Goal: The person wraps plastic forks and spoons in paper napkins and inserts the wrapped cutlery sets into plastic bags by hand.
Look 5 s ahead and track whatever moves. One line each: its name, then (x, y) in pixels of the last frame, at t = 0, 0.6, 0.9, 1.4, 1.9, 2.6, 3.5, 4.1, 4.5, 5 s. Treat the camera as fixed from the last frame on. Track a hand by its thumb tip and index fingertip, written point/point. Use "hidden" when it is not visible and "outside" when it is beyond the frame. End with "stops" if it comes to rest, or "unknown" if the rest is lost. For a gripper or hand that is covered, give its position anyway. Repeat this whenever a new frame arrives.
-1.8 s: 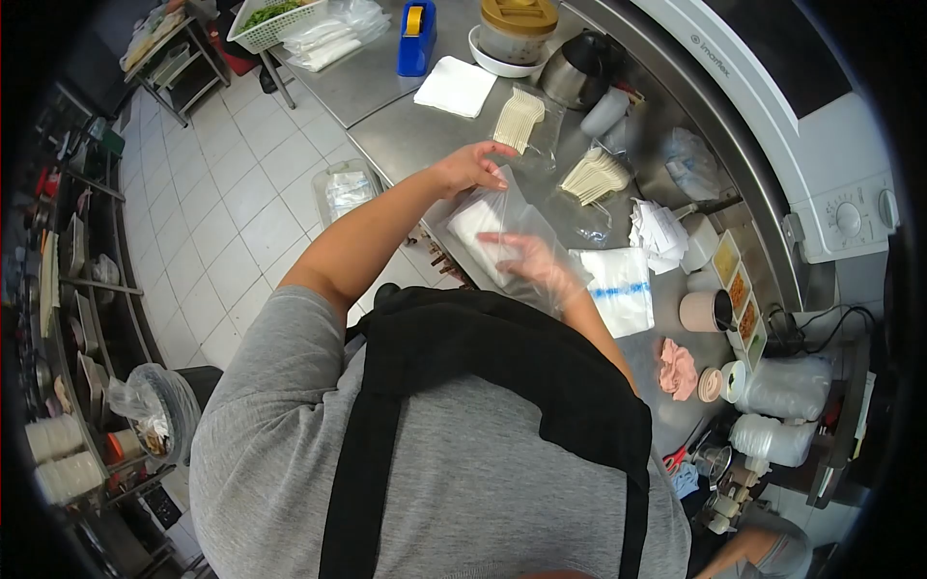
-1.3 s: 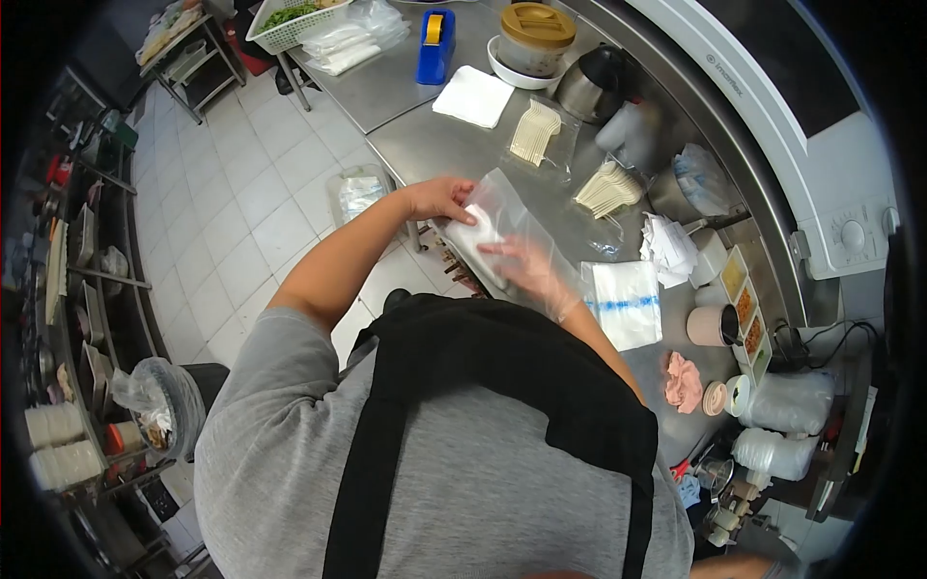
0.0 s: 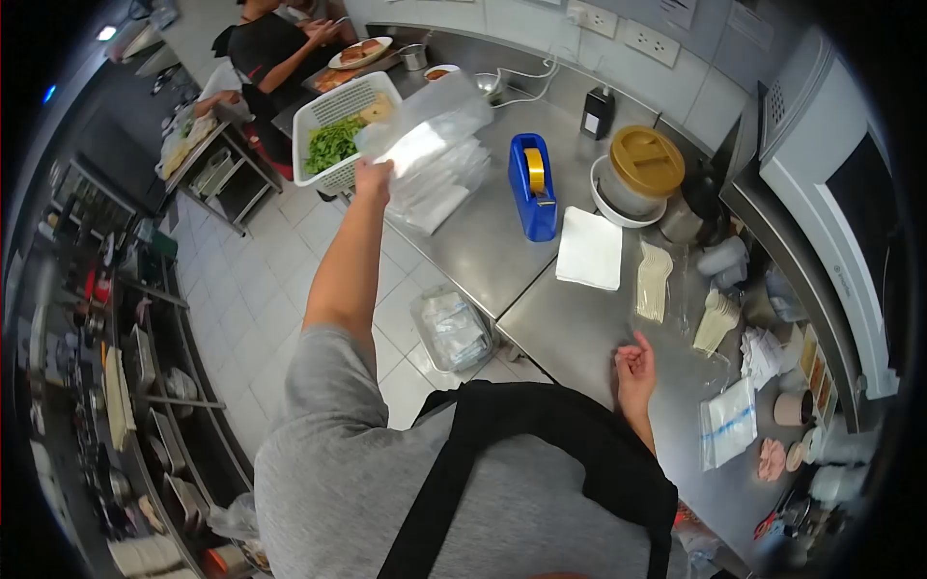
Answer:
clear plastic bag: (427, 127) (431, 158) (438, 154) (427, 159) stops
napkin-wrapped cutlery set: (411, 151) (420, 168) (422, 164) (412, 174) stops
white paper napkin: (589, 249) (589, 249) (589, 249) (589, 246) (587, 247) (614, 365) (616, 369) (616, 369) (616, 369) (609, 379)
cream plastic fork: hidden hidden hidden hidden hidden (664, 302) (666, 386) stops
cream plastic spoon: hidden hidden hidden hidden hidden hidden (716, 338) (714, 377) (702, 398) (696, 391)
left hand: (392, 159)/(374, 152) (444, 186)/(428, 161) (455, 188)/(449, 161) (444, 228)/(440, 202) (430, 262)/(421, 234) (574, 390)/(591, 369) (577, 393)/(591, 371) (574, 394)/(591, 371) (573, 400)/(596, 374) (564, 396)/(575, 395)
right hand: (619, 356)/(636, 332) (610, 331)/(613, 329) (587, 280)/(589, 274) (586, 279)/(588, 273) (595, 265)/(597, 264) (660, 330)/(662, 331) (706, 361)/(707, 365) (707, 395)/(705, 404) (688, 420)/(699, 424) (691, 414)/(695, 419)

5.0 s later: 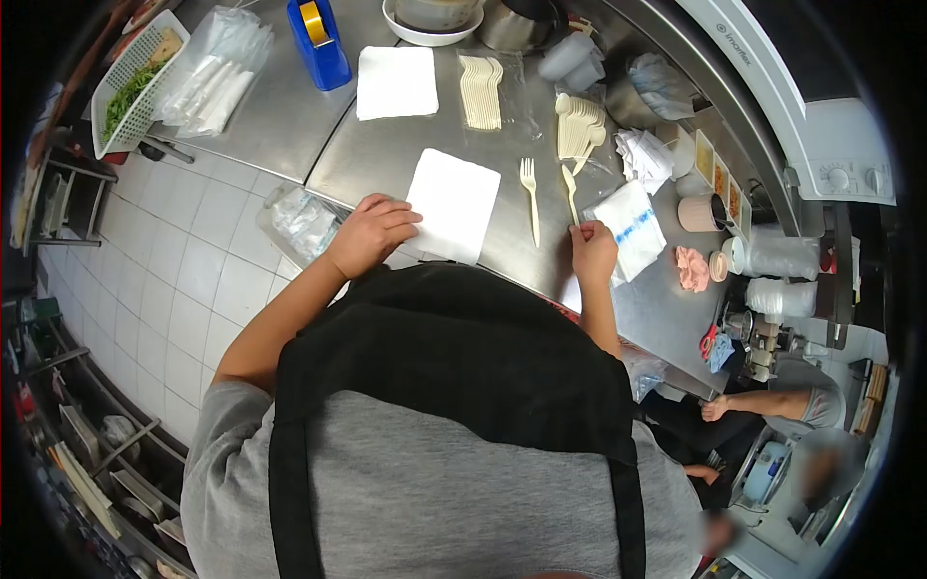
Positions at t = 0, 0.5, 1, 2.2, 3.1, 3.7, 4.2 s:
white paper napkin: (452, 204) (452, 205) (449, 206) (448, 205) (447, 193) (456, 180) (562, 243)
cream plastic fork: (532, 200) (532, 200) (532, 200) (446, 191) (445, 204) hidden hidden
cream plastic spoon: (572, 198) (586, 216) (564, 215) (448, 188) (446, 200) hidden hidden
left hand: (401, 237)/(413, 232) (404, 239)/(415, 233) (400, 240)/(413, 234) (408, 245)/(414, 239) (421, 215)/(420, 206) (433, 164)/(433, 154) (428, 100)/(427, 96)
right hand: (575, 225)/(582, 230) (576, 227)/(588, 232) (573, 220)/(579, 225) (452, 204)/(457, 193) (459, 217)/(466, 199) (476, 175)/(469, 144) (576, 246)/(578, 213)

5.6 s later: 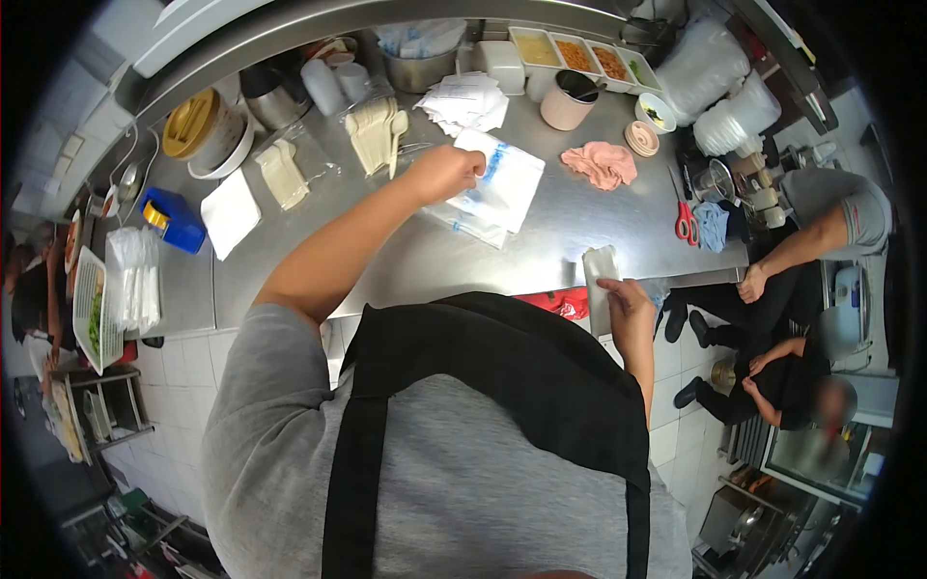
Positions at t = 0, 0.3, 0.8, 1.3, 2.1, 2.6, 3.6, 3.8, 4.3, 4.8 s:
white paper napkin: (601, 287) (555, 271) (366, 254) (376, 249) (355, 272) (344, 237) (301, 267) (304, 294) (302, 300) (289, 296)
clear plastic bag: (475, 195) (376, 203) (262, 211) (288, 271) (259, 284) (269, 229) (301, 280) (298, 284) (291, 298) (287, 296)
left hand: (470, 185)/(472, 179) (352, 203)/(354, 198) (337, 231)/(313, 234) (325, 242)/(315, 233) (316, 263)/(323, 228) (308, 279)/(312, 248) (275, 238)/(256, 209) (280, 245)/(271, 213) (271, 247)/(266, 208) (271, 257)/(265, 216)
right hand: (613, 296)/(605, 284) (568, 280)/(553, 272) (349, 257)/(359, 233) (371, 246)/(377, 246) (368, 285)/(352, 268) (348, 262)/(340, 231) (316, 288)/(301, 269) (320, 304)/(302, 292) (321, 298)/(301, 303) (306, 302)/(281, 297)

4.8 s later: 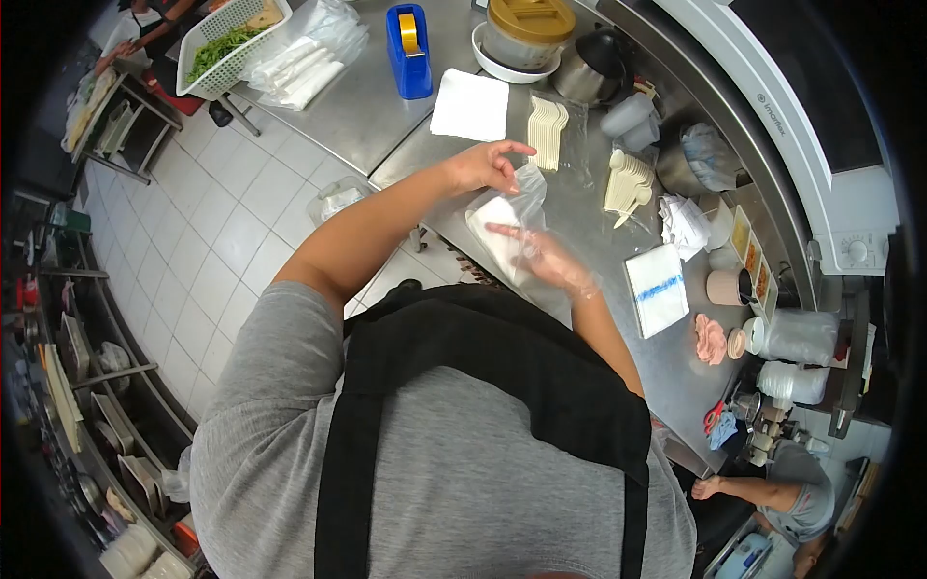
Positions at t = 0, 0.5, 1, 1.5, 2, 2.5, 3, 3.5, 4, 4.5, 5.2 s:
white paper napkin: (503, 237) (494, 229) (495, 231) (290, 22) (290, 45) (281, 54) (292, 46) (291, 57) (274, 63) (321, 68) (369, 136)
clear plastic bag: (519, 243) (512, 237) (519, 235) (319, 5) (312, 30) (308, 31) (314, 32) (309, 43) (287, 45) (338, 51) (393, 124)
left hand: (517, 194)/(533, 156) (513, 180)/(530, 147) (479, 215)/(477, 205) (264, 37)/(261, 40) (289, 46)/(275, 31) (309, 42)/(310, 39) (300, 39)/(297, 28) (259, 50)/(255, 55) (232, 47)/(229, 48) (276, 33)/(278, 31) (351, 114)/(346, 91)
right hand: (512, 256)/(493, 231) (506, 256)/(489, 213) (498, 258)/(499, 198) (565, 266)/(622, 215) (543, 252)/(576, 222) (548, 250)/(565, 231) (550, 248)/(563, 233) (550, 247)/(560, 235) (554, 245)/(563, 234) (441, 58)/(445, 57) (440, 157)/(442, 151)

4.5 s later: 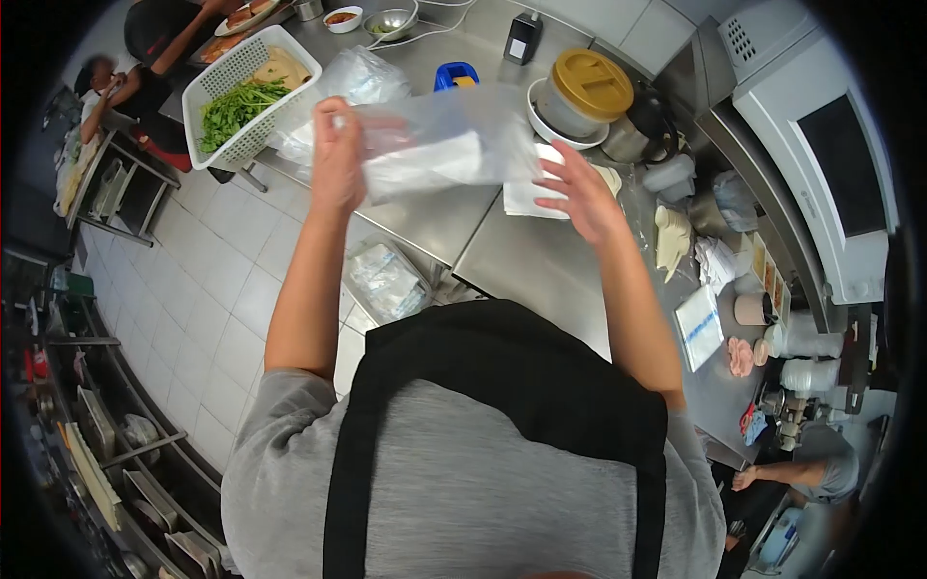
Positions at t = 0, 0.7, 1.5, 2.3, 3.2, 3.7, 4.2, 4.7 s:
white paper napkin: (423, 165) (446, 224) (425, 194) (447, 204) (312, 107) (335, 123) (333, 106) (350, 103)
clear plastic bag: (442, 145) (472, 210) (458, 174) (477, 190) (335, 87) (344, 107) (347, 91) (364, 91)
left hand: (358, 114)/(356, 109) (423, 197)/(412, 170) (390, 167)/(376, 140) (416, 175)/(399, 146) (300, 119)/(273, 125) (328, 140)/(290, 153) (321, 126)/(310, 124) (373, 134)/(379, 89)
right hand: (554, 161)/(545, 151) (526, 244)/(524, 236) (549, 217)/(555, 205) (528, 166)/(537, 161) (645, 248)/(645, 244) (614, 286)/(614, 285) stops

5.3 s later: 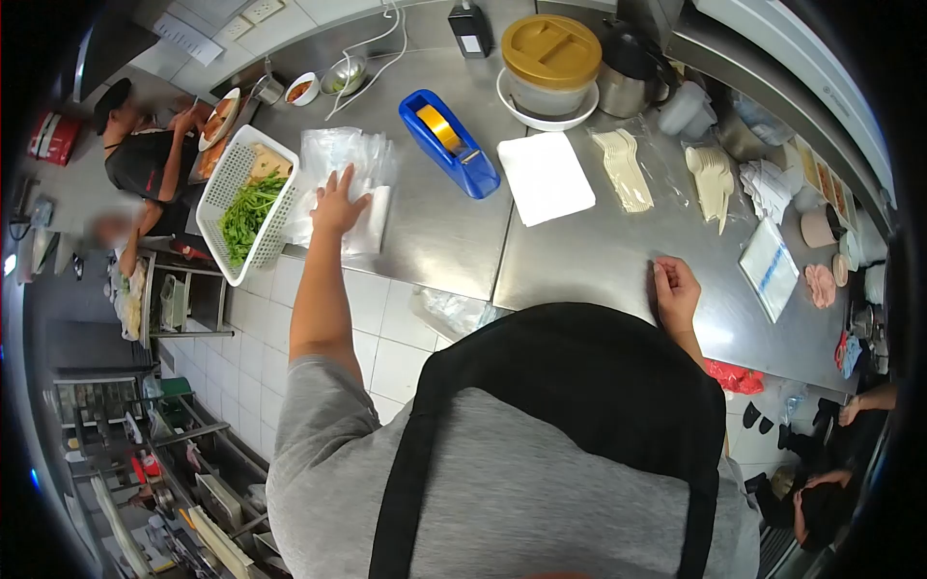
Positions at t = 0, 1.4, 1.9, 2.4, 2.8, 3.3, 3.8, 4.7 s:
white paper napkin: (546, 178) (596, 185) (612, 274) (606, 271) stops
cream plastic spoon: hidden (736, 209) (727, 201) (695, 284) (683, 281) stops
cream plastic fork: hidden hidden hidden hidden hidden (642, 173) (658, 184) (713, 272)
left hand: (369, 200)/(351, 166) (590, 220)/(599, 209) (616, 317)/(621, 295) (608, 308)/(604, 280) (607, 309)/(603, 280) unknown
right hand: (658, 266)/(659, 263) (677, 260)/(676, 255) (716, 222)/(724, 235) (713, 303)/(716, 302) (660, 204)/(664, 195) (647, 201)/(654, 185) (669, 204)/(673, 197) (720, 286)/(722, 281)

